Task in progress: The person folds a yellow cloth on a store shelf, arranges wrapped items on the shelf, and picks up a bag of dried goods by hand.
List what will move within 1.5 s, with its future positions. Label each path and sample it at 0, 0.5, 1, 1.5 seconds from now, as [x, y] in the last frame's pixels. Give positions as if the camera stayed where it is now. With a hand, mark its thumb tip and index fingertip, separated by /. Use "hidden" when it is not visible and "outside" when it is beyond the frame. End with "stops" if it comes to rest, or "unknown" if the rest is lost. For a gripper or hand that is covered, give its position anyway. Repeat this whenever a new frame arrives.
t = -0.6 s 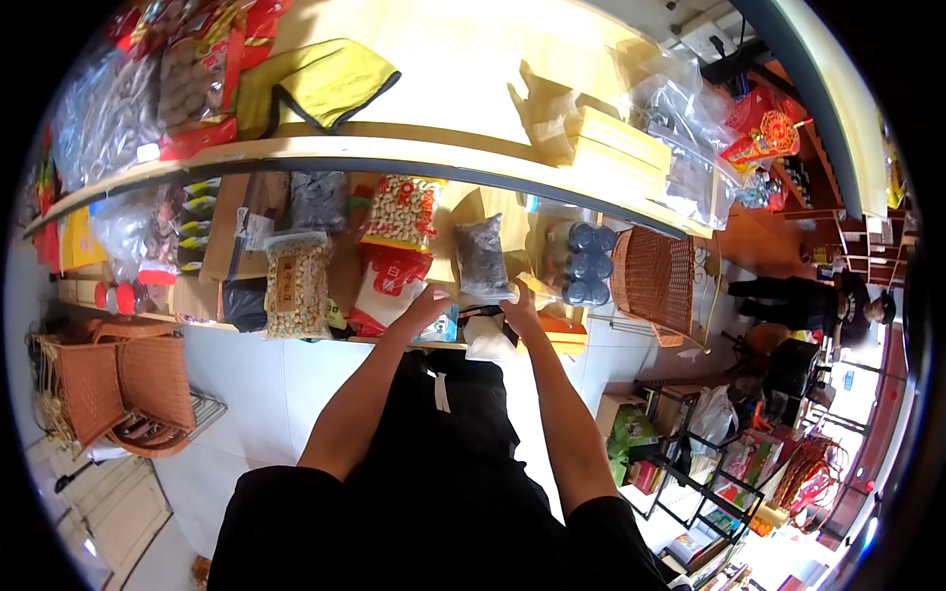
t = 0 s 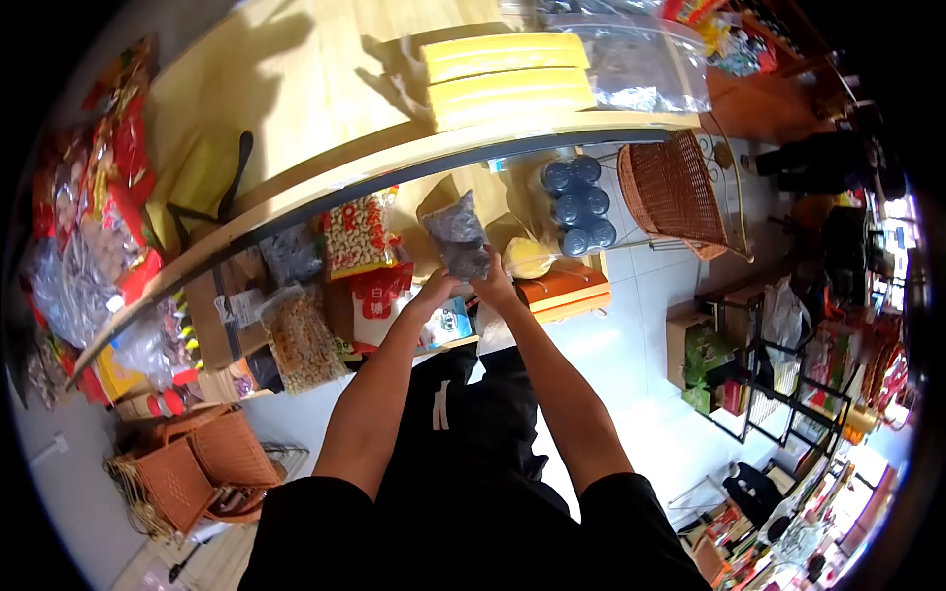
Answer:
clear zip bag of dark dried goods: [460, 239] [452, 275] [463, 330] [450, 385]
left hand: [464, 279]/[468, 276] [431, 297]/[425, 256] [414, 370]/[400, 287] [413, 376]/[388, 312]
right hand: [472, 277]/[489, 240] [484, 284]/[473, 267] [518, 370]/[505, 330] [481, 451]/[481, 348]

